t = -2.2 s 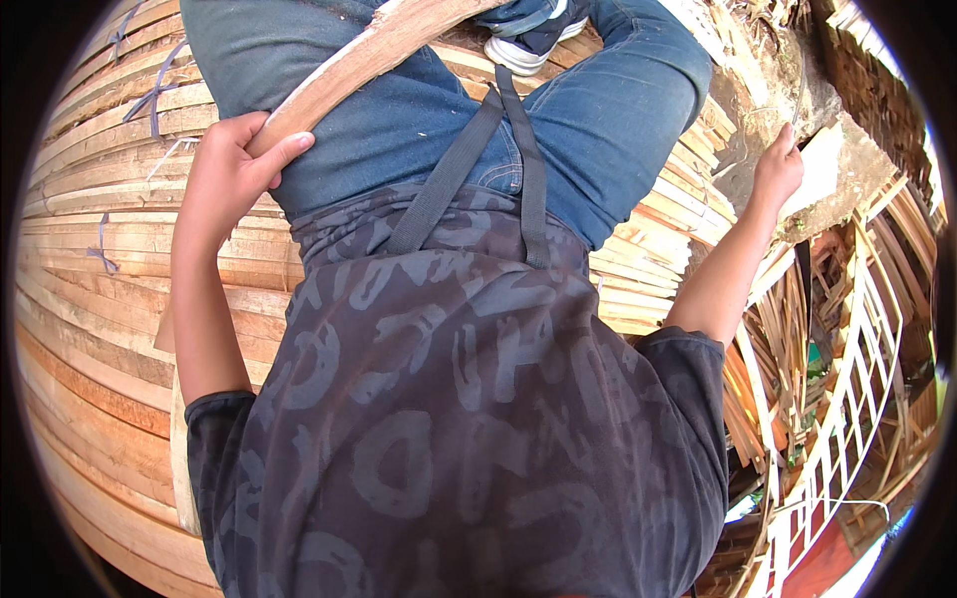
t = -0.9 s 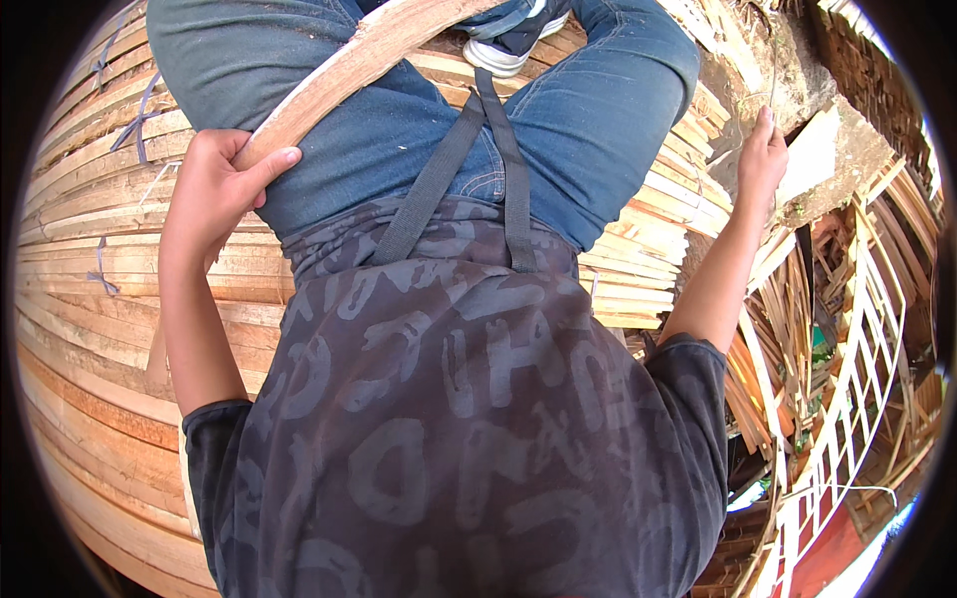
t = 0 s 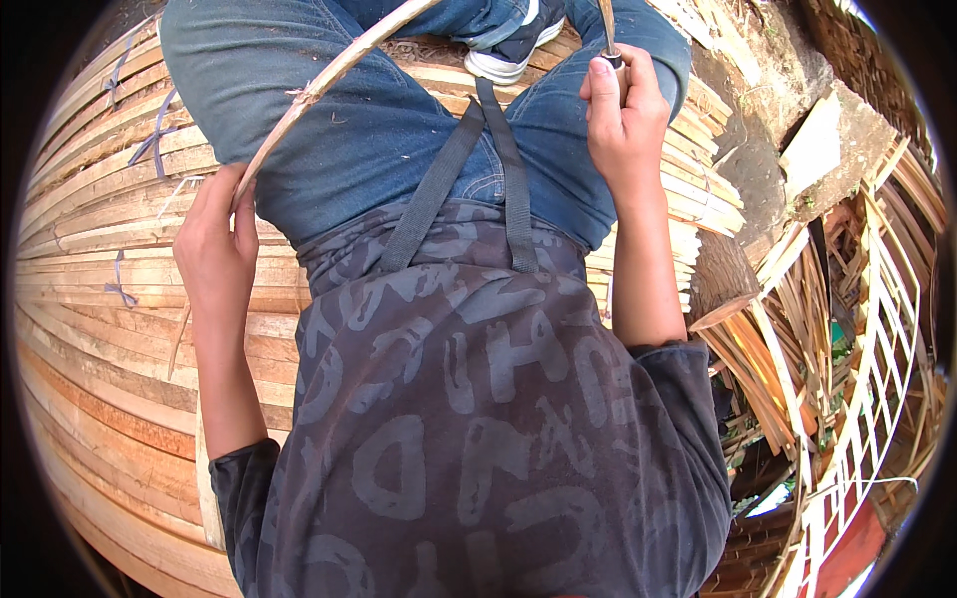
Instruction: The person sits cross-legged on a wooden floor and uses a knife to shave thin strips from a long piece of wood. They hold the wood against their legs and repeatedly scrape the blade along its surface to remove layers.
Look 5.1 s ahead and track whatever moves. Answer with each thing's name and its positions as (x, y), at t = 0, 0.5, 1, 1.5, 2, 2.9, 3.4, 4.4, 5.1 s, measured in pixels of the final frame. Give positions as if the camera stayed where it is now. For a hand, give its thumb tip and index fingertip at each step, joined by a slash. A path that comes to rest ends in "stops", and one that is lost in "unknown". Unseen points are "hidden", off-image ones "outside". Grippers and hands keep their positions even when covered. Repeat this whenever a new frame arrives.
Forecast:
long wooden slat: (304, 99) (305, 103) (307, 99) (309, 88) (310, 85) stops
knife with wooden handle: (612, 51) (541, 54) (555, 42) (598, 18) (609, 30) (580, 27) (663, 32) (565, 33) (601, 12)
left hand: (251, 180)/(242, 173) (251, 191)/(235, 184) (253, 176)/(239, 165) (257, 167)/(240, 180) (259, 158)/(241, 175) (258, 160)/(241, 175) (258, 155)/(241, 172) (287, 142)/(240, 182) (299, 129)/(244, 180)
right hand: (584, 61)/(598, 54) (520, 67)/(544, 65) (531, 51)/(574, 68) (575, 20)/(615, 39) (578, 35)/(613, 42) (573, 48)/(588, 27) (645, 44)/(648, 34) (555, 50)/(571, 31) (593, 24)/(611, 21)

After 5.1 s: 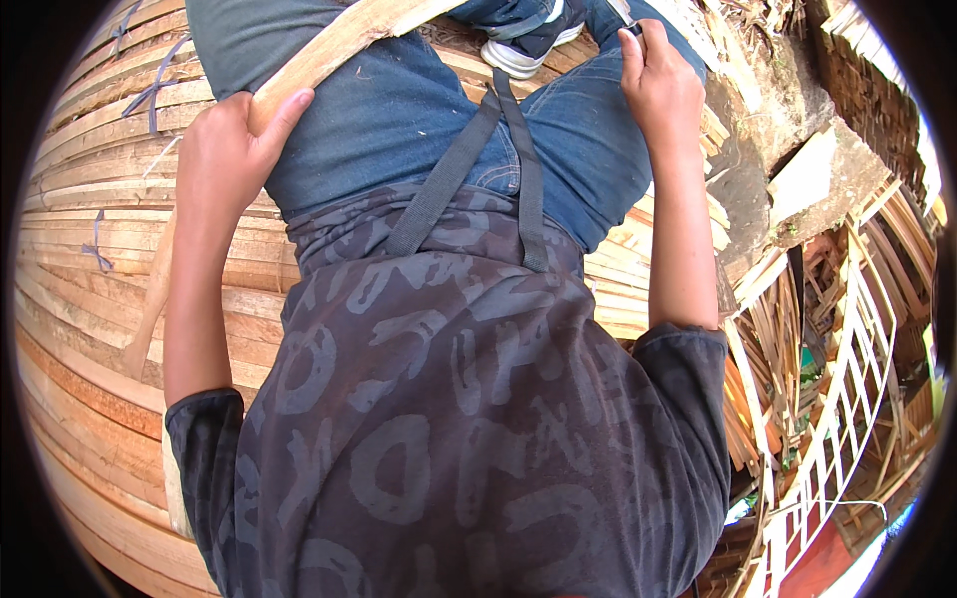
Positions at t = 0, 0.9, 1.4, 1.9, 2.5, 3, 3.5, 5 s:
knife with wooden handle: (631, 24) (584, 23) (723, 53) (694, 111) (683, 73) (623, 39) (592, 8) (535, 17)
left hand: (311, 93)/(243, 140) (302, 97)/(236, 141) (303, 97)/(237, 137) (302, 103)/(231, 144) (307, 104)/(237, 142) (318, 96)/(249, 133) (318, 95)/(252, 130) (317, 91)/(251, 120)
right hand: (622, 34)/(639, 34) (581, 28)/(599, 34) (711, 56)/(715, 67) (688, 113)/(677, 118) (670, 76)/(676, 79) (607, 41)/(619, 40) (585, 8)/(606, 24) (524, 24)/(554, 38)

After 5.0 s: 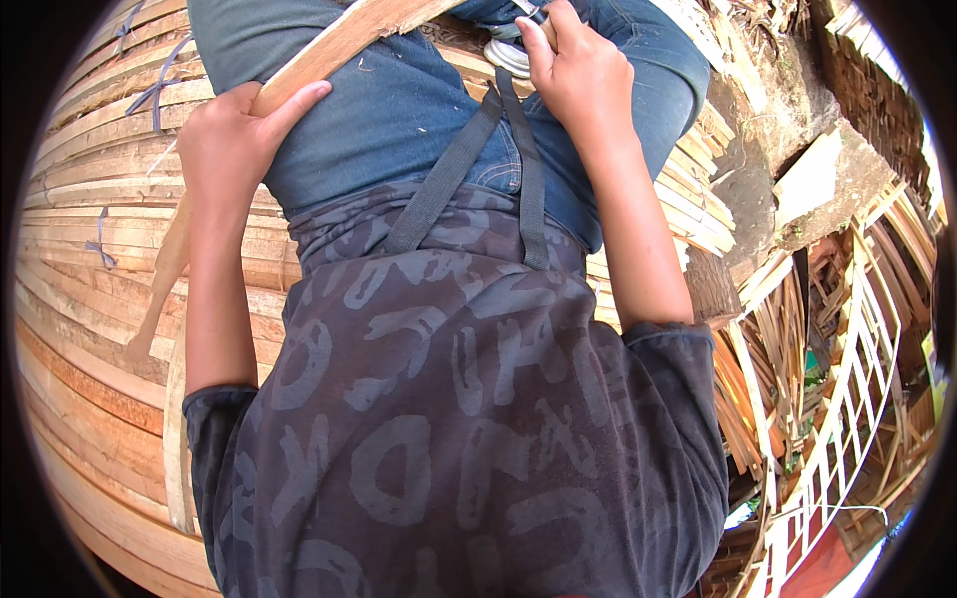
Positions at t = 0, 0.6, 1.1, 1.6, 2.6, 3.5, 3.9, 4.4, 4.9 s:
knife with wooden handle: (537, 15) (736, 80) (701, 84) (666, 68) outside (533, 2) (564, 3) (692, 21) (673, 32)
left hand: (319, 91)/(253, 119) (328, 85)/(260, 115) (315, 95)/(254, 124) (282, 120)/(268, 135) (318, 89)/(295, 115) (320, 88)/(309, 113) (325, 87)/(307, 114) (332, 76)/(312, 102) (302, 113)/(270, 137)
right hand: (526, 23)/(556, 37) (731, 81)/(740, 93) (687, 84)/(682, 99) (649, 70)/(654, 71) outside/(556, 2) outside/(543, 4) outside/(563, 11) (684, 19)/(690, 36) (662, 31)/(650, 59)

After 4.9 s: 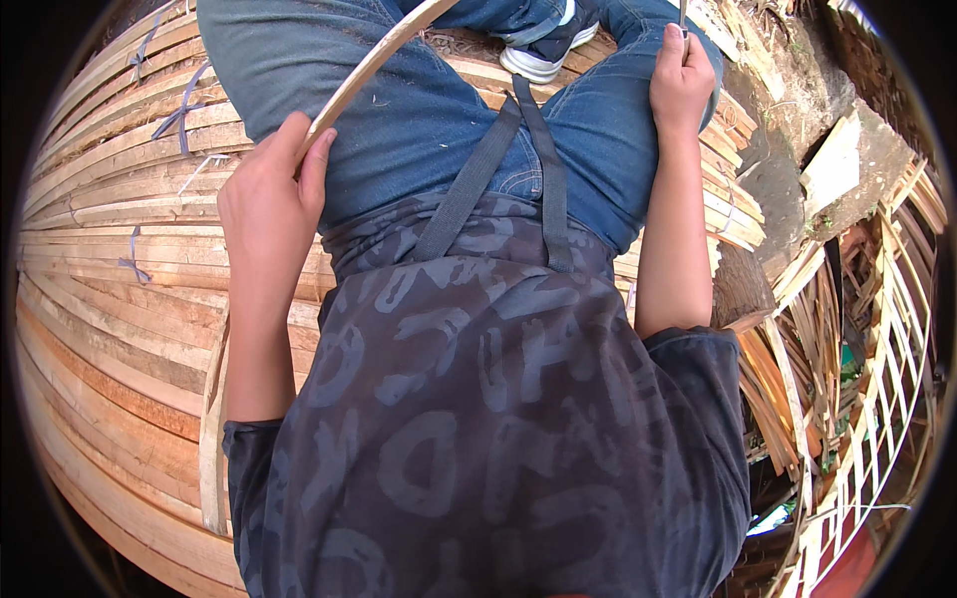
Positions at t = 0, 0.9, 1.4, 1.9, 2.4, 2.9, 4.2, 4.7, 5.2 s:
long wooden slat: (374, 60) (349, 69) (352, 65) (354, 66) (353, 65) (360, 65) (364, 66) (363, 60) (370, 67)
knife with wooden handle: (683, 25) (525, 41) (555, 29) (589, 30) (565, 32) (702, 13) (668, 21) (601, 25) (608, 52)
left hand: (329, 129)/(299, 153) (303, 141)/(284, 138) (310, 134)/(288, 133) (310, 130)/(288, 129) (313, 130)/(288, 128) (315, 127)/(289, 126) (320, 126)/(292, 124) (320, 122)/(293, 120) (326, 118)/(296, 121)
right hand: (672, 26)/(665, 55) (503, 58)/(544, 59) (535, 37)/(578, 51) (565, 38)/(602, 51) (544, 46)/(584, 56) (684, 14)/(708, 44) (652, 22)/(679, 51) (585, 32)/(624, 56) (586, 60)/(626, 81)

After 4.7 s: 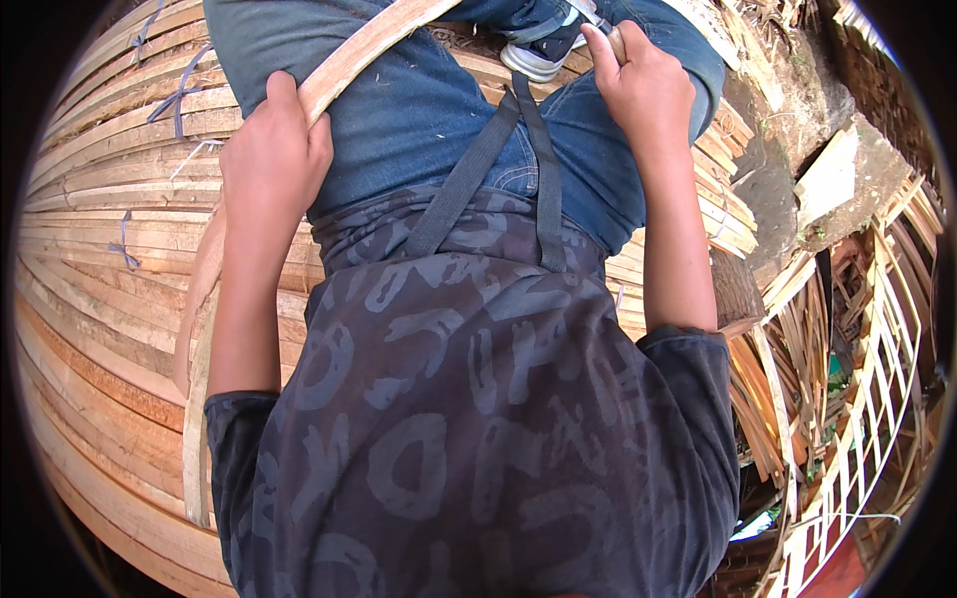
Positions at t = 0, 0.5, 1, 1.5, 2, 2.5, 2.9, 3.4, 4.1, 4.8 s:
knife with wooden handle: (601, 25) (607, 52) (561, 44) (608, 26) (555, 42) (605, 51) (658, 32) (605, 50) (593, 42) (590, 47)
right hand: (585, 32)/(623, 57) (585, 60)/(623, 82) (545, 57)/(599, 77) (587, 36)/(630, 59) (549, 53)/(591, 74) (613, 70)/(583, 64) (641, 35)/(616, 35) (616, 52)/(585, 69) (607, 41)/(576, 61) (608, 47)/(566, 67)

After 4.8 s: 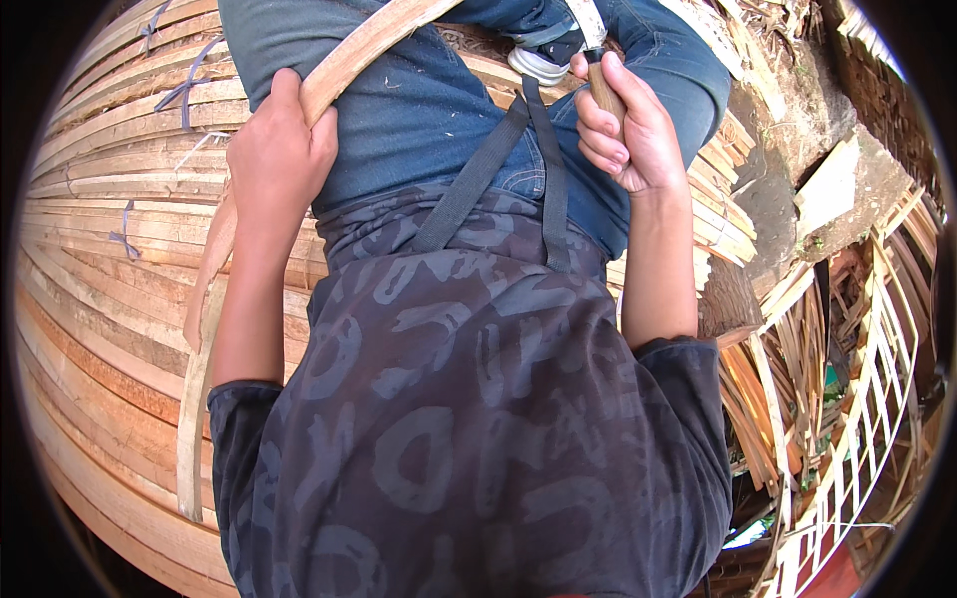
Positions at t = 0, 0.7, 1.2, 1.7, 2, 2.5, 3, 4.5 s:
knife with wooden handle: (595, 52) (651, 47) (619, 46) (578, 42) (592, 34) (764, 68) (588, 25) (605, 56)
left hand: (321, 106)/(293, 103) (315, 105)/(291, 100) (346, 96)/(290, 114) (350, 96)/(291, 118) (346, 93)/(291, 119) (351, 89)/(294, 117) (343, 93)/(288, 116) (304, 140)/(271, 164)
right hand: (613, 52)/(571, 71) (639, 47)/(623, 71) (589, 45)/(602, 59) (566, 42)/(590, 48) (571, 37)/(596, 43) (745, 62)/(747, 80) (578, 29)/(603, 38) (589, 66)/(595, 61)

